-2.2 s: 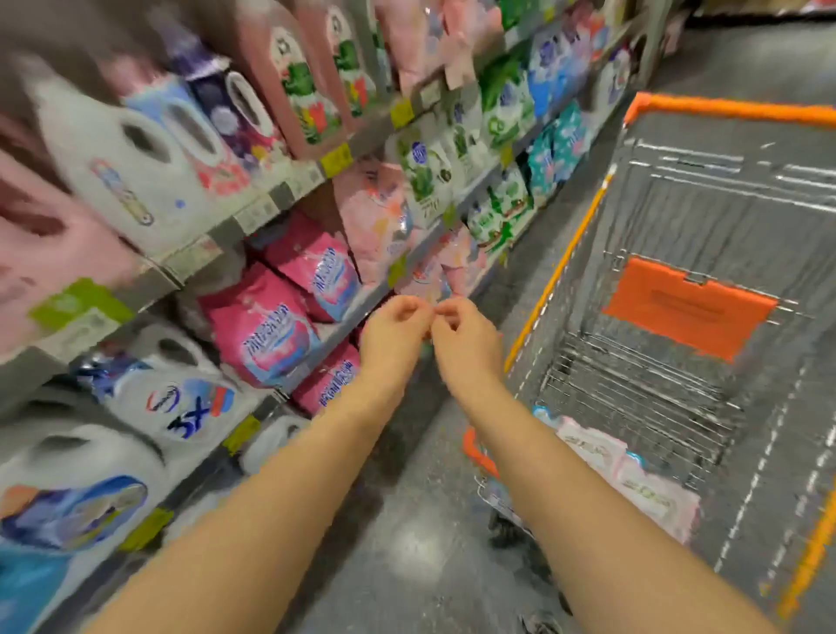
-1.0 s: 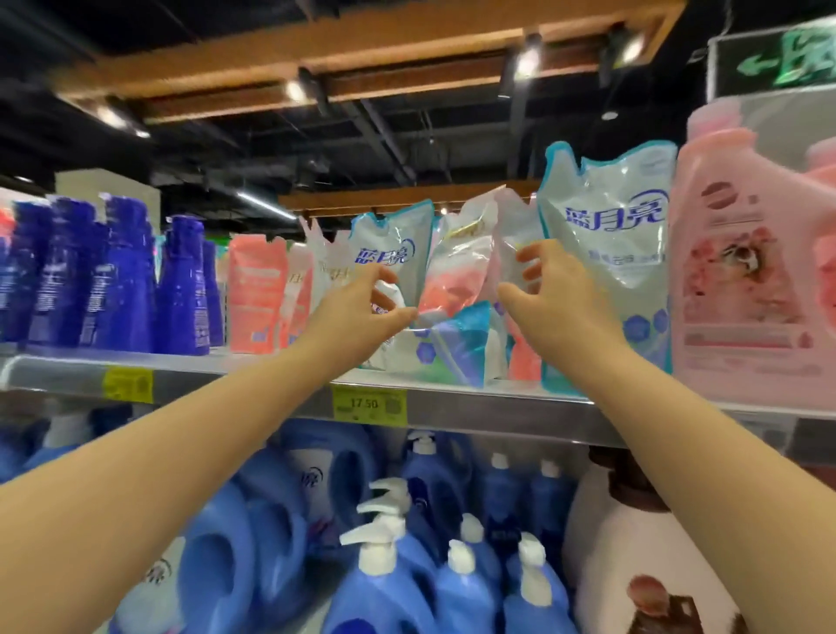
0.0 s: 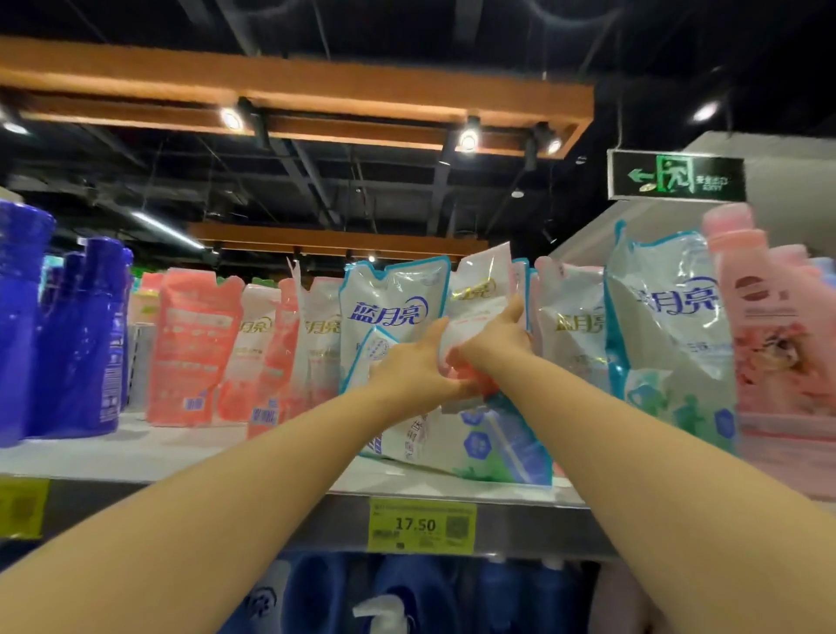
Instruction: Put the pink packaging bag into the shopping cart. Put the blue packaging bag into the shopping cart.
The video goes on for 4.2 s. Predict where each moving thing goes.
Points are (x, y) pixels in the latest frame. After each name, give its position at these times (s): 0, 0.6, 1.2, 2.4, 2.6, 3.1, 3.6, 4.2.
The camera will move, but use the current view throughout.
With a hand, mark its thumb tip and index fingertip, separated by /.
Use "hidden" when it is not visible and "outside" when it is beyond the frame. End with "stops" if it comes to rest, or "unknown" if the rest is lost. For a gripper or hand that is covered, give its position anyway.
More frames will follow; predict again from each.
pink and white detergent pouch: (477, 314) (513, 230) outside hidden hidden hidden hidden hidden
left hand: (498, 384)/(451, 313) (461, 264)/(488, 281) outside unknown
right hand: (445, 348)/(518, 294) (486, 271)/(578, 219) outside unknown

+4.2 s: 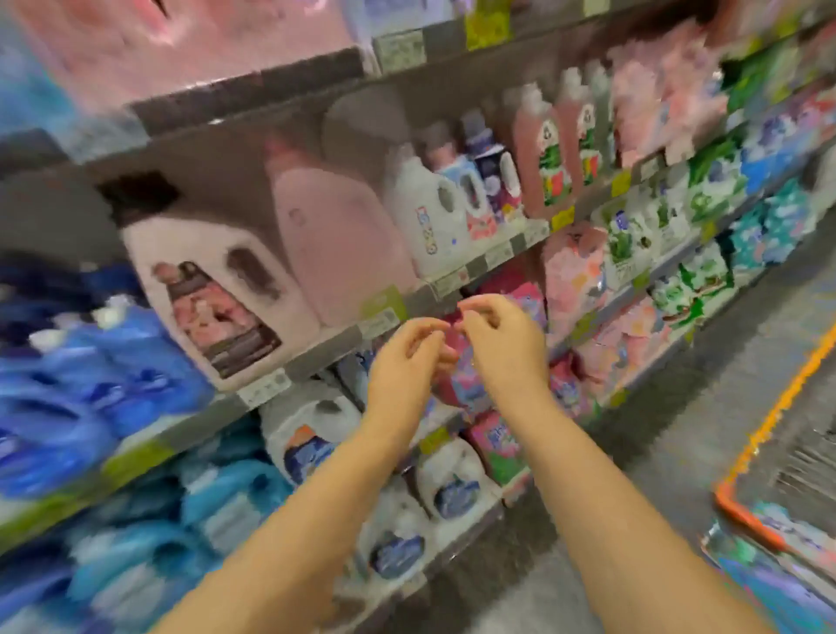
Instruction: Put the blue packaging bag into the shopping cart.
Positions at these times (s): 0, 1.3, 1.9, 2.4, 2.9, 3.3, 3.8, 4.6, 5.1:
blue and white detergent pouch: hidden outside outside outside outside (9, 106) outside outside outside
left hand: (438, 333)/(457, 332) outside outside outside outside (196, 189)/(160, 171) outside/(818, 331) outside outside/(795, 533)
right hand: (465, 310)/(452, 302) outside outside outside outside (149, 232)/(211, 136) (823, 367)/outside outside outside

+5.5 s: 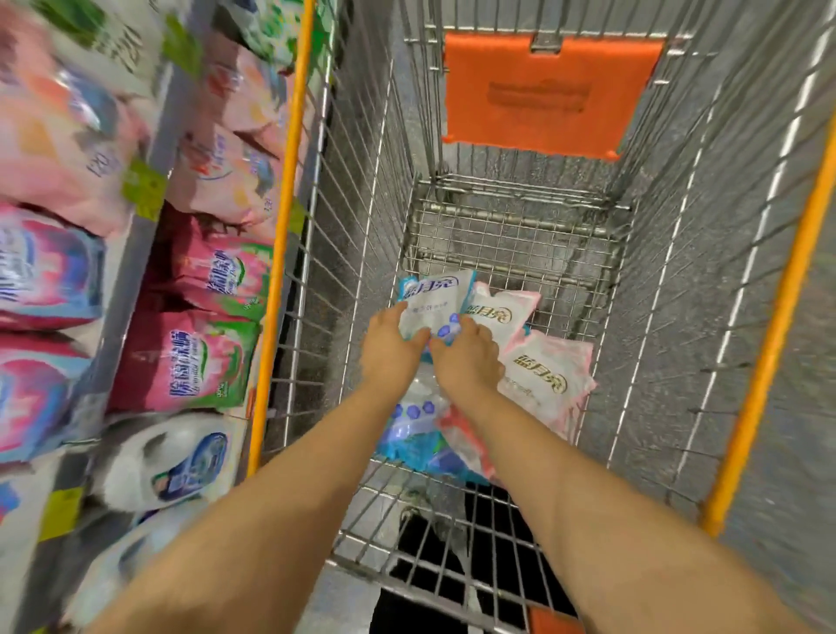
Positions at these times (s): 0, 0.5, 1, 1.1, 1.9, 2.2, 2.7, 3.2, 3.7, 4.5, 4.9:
blue and white detergent pouch: hidden hidden hidden hidden hidden hidden hidden hidden hidden (447, 406) (535, 393)
left hand: (425, 328)/(401, 303) (59, 446)/(29, 437) unknown
right hand: (434, 331)/(460, 314) (89, 434)/(88, 364) unknown

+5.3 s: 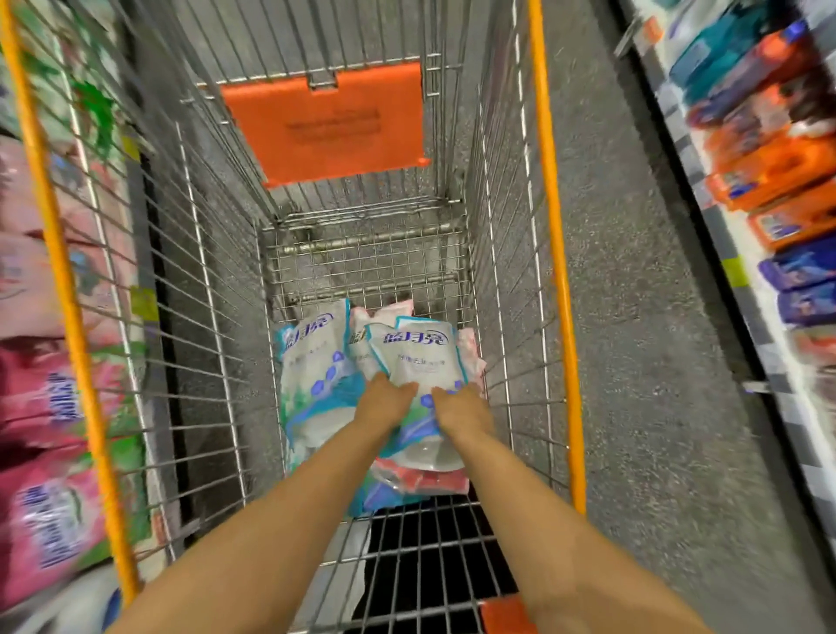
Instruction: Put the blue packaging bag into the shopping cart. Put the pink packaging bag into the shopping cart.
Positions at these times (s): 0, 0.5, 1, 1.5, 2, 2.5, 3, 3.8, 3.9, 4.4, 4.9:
blue and white detergent pouch: (421, 386) (425, 347) (437, 326) stops
left hand: (412, 383)/(394, 381) (384, 393)/(383, 390) outside unknown
right hand: (434, 391)/(452, 390) (411, 385)/(425, 373) outside unknown

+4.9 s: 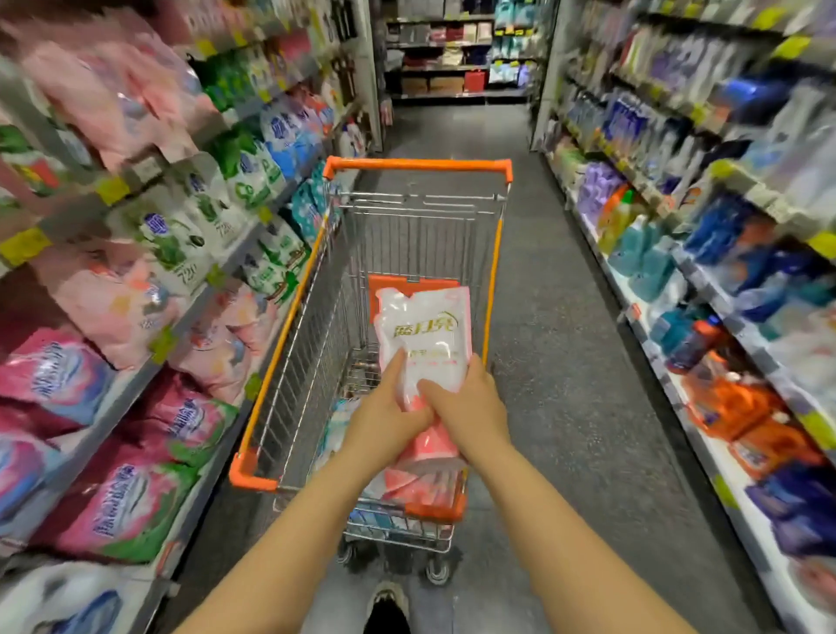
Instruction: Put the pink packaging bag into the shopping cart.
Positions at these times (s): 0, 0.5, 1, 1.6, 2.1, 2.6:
pink and white detergent pouch: (426, 373) (407, 466) (417, 446) (396, 430) (396, 430) hidden
left hand: (439, 408)/(404, 346) (409, 426)/(397, 412) (397, 425)/(394, 424) (393, 418)/(396, 414) (65, 478)/(79, 474) unknown
right hand: (419, 384)/(456, 361) (401, 426)/(423, 417) (405, 425)/(421, 418) (399, 408)/(405, 405) (176, 418)/(139, 422) unknown

